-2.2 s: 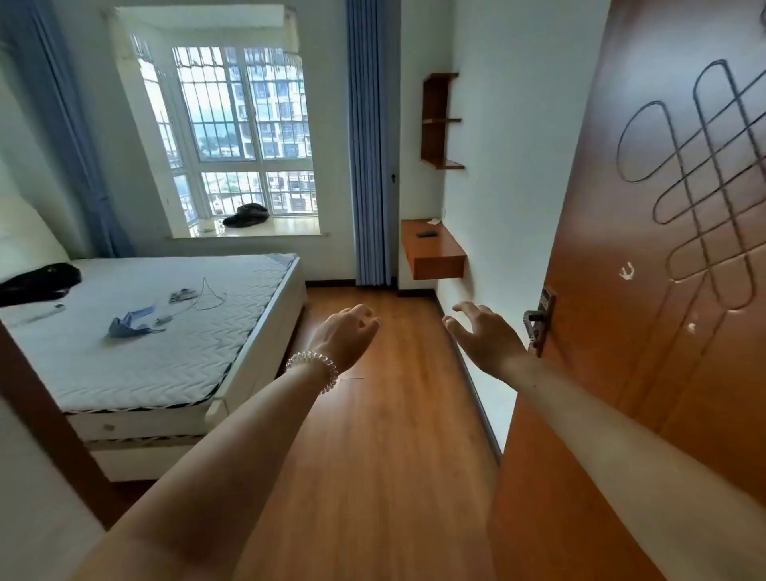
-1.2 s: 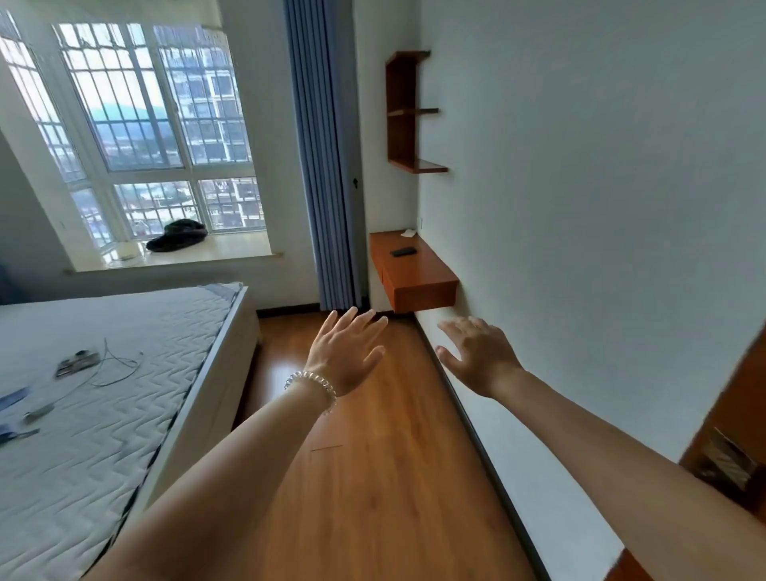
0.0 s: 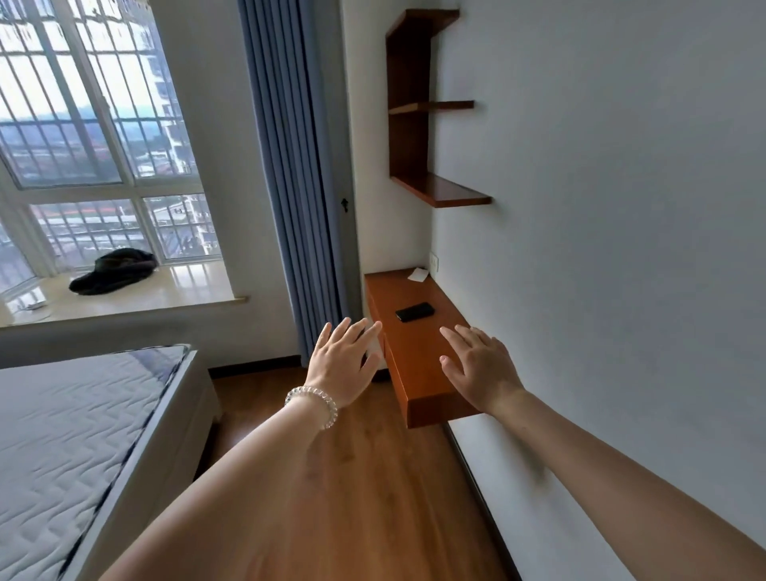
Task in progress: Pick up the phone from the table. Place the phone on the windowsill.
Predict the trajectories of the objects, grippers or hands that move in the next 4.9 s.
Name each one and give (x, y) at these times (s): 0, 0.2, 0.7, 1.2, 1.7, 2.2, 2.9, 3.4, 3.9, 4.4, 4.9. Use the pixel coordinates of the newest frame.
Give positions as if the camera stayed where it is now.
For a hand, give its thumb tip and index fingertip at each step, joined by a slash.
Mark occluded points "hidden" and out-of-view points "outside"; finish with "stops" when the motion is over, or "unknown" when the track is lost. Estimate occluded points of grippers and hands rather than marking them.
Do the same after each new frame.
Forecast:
black smartphone: (415, 311) (415, 311) (415, 311) (415, 311) (415, 311) (414, 311) (423, 303) (414, 273) (370, 268) (292, 267) (246, 264)
left hand: (377, 349)/(377, 319) (379, 334)/(380, 311) (391, 278)/(390, 265) (393, 275)/(395, 267) (396, 282)/(400, 277) (397, 295)/(402, 291) (398, 286)/(401, 280) (393, 274)/(394, 266) (347, 268)/(346, 259) (265, 265)/(262, 255) (220, 266)/(215, 257)
right hand: (440, 356)/(443, 328) (430, 336)/(434, 315) (426, 279)/(427, 269) (419, 279)/(423, 272) (410, 288)/(422, 286) (404, 300)/(429, 300) (410, 292)/(432, 297) (406, 263)/(409, 272) (367, 273)/(368, 257) (295, 273)/(287, 258) (250, 268)/(241, 256)

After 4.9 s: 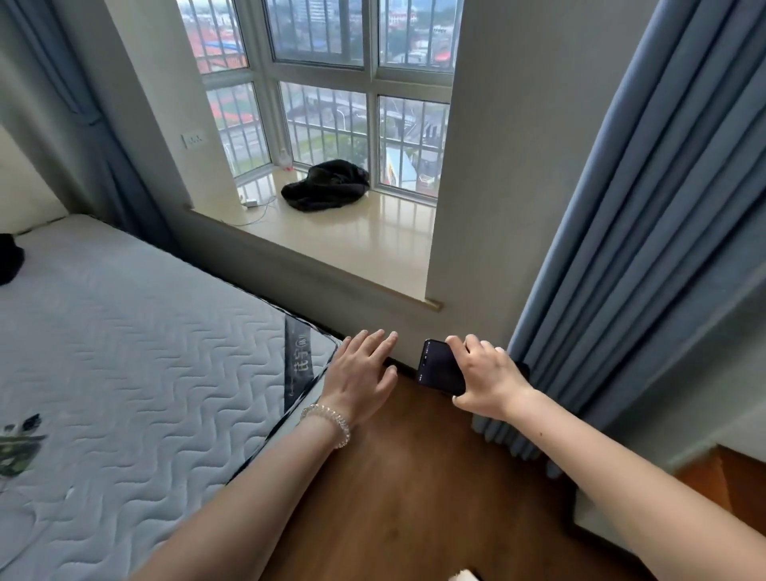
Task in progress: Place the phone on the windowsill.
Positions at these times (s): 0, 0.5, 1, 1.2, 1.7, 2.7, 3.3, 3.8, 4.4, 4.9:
black smartphone: (452, 370) (429, 271) (377, 236) (352, 217) (318, 194) (268, 175) (228, 166) (238, 175) (268, 197) (276, 218)
left hand: (392, 366)/(393, 331) (384, 267)/(379, 247) (338, 232)/(331, 220) (314, 211)/(306, 200) (285, 194)/(278, 186) (235, 169)/(227, 164) (195, 160)/(192, 154) (206, 160)/(207, 154) (240, 175)/(248, 174) (252, 192)/(260, 189)
right hand: (456, 394)/(450, 347) (433, 281)/(426, 257) (380, 240)/(371, 222) (356, 220)/(347, 204) (321, 196)/(313, 183) (272, 175)/(264, 166) (231, 167)/(227, 159) (236, 174)/(238, 169) (257, 194)/(270, 193) (268, 212)/(281, 214)

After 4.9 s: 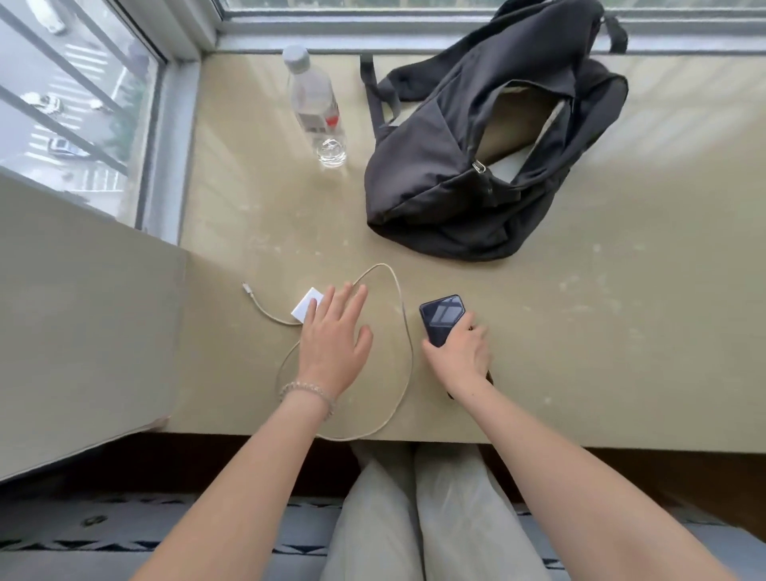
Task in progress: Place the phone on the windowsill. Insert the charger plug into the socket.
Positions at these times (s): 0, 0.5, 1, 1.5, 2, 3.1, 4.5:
black smartphone: (450, 334) (446, 325) (445, 323) (432, 338) stops
white charger plug: (308, 307) (308, 307) (308, 307) (308, 307) (309, 309) (111, 333) outside
white charging cable: (405, 393) (405, 393) (405, 393) (405, 393) (405, 393) (334, 470) (278, 429)
left hand: (360, 326)/(360, 288) (368, 327)/(368, 289) (364, 328)/(362, 290) (281, 337)/(265, 297) (231, 392)/(210, 357) (73, 346)/(112, 329) outside/(6, 350)
right hand: (425, 338)/(464, 323) (423, 334)/(467, 311) (426, 326)/(465, 308) (343, 282)/(350, 236) (299, 322)/(305, 296) (74, 371)/(86, 294) outside

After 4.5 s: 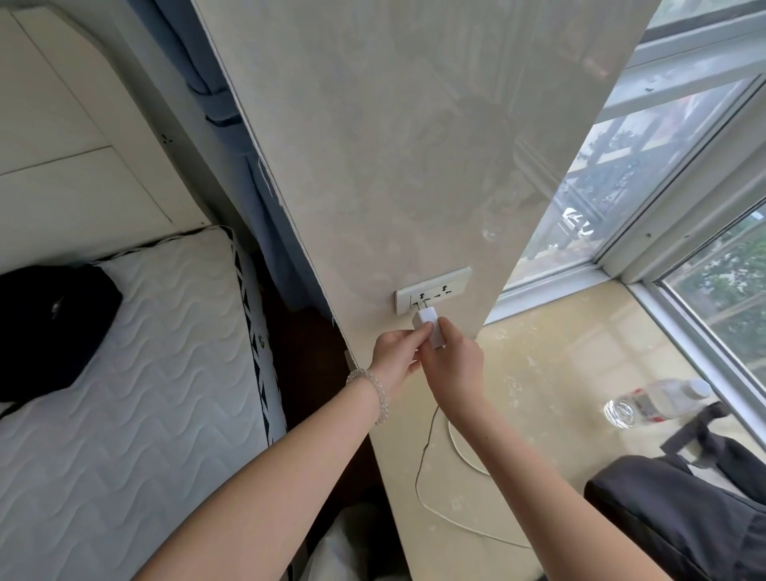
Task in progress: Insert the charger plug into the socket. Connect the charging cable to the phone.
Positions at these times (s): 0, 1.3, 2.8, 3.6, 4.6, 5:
white charging cable: (449, 520) (461, 530) (483, 542) (529, 506) (417, 491) (410, 503)
left hand: (431, 328)/(436, 338) (433, 320)/(435, 332) (461, 395)/(443, 391) (466, 448)/(463, 436) (552, 427)/(555, 439) (531, 513)/(526, 520)
right hand: (430, 336)/(438, 347) (436, 332)/(437, 337) (494, 394)/(501, 356) (478, 468)/(473, 457) (509, 495)/(548, 476) outside

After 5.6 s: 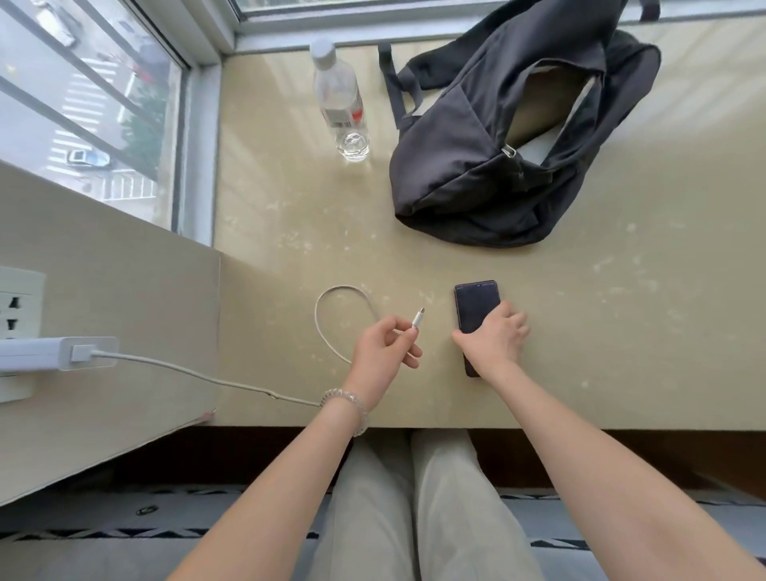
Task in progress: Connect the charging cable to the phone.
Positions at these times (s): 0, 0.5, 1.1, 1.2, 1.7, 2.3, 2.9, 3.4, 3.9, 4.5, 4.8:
black smartphone: (480, 323) (512, 280) (653, 225) (652, 242) (651, 287) (629, 257) (620, 174) (473, 208) (423, 259) (411, 286) (407, 289)
white charging cable: (323, 341) (361, 449) outside outside outside outside (406, 370) (318, 461) (241, 407) (260, 420) (269, 428)
left hand: (412, 331)/(414, 337) (458, 287)/(453, 288) (576, 260)/(514, 316) (589, 274)/(520, 321) (660, 338)/(555, 354) (565, 311)/(505, 365) (533, 270)/(503, 275) (412, 252)/(425, 250) (395, 286)/(406, 286) (393, 308)/(395, 314) (390, 311)/(395, 316)
right hand: (455, 333)/(498, 316) (505, 223)/(495, 248) (687, 76)/(592, 162) (684, 93)/(584, 174) (672, 166)/(597, 229) (644, 164)/(569, 209) (580, 100)/(617, 157) (512, 192)/(504, 162) (454, 256)/(432, 244) (436, 282)/(417, 277) (433, 286)/(418, 279)

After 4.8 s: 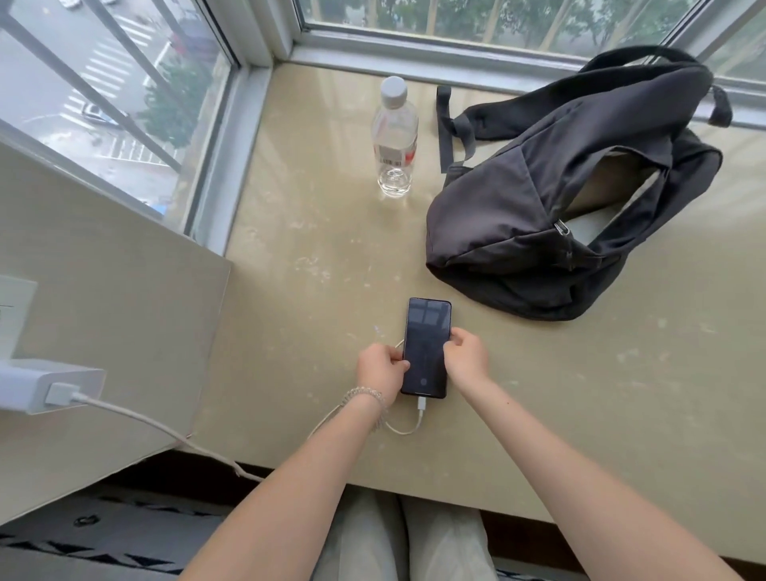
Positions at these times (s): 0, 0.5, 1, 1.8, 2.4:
black smartphone: (426, 347) (424, 346) (423, 346) (329, 327) (272, 318)
white charging cable: (251, 477) (266, 482) (271, 481) (225, 455) (173, 445)
left hand: (403, 365)/(407, 372) (402, 363)/(405, 366) (402, 362)/(402, 356) (304, 345)/(307, 334) (247, 339)/(252, 325)
right hand: (453, 348)/(438, 336) (448, 349)/(439, 340) (437, 346)/(441, 336) (348, 324)/(353, 319) (290, 320)/(292, 316)

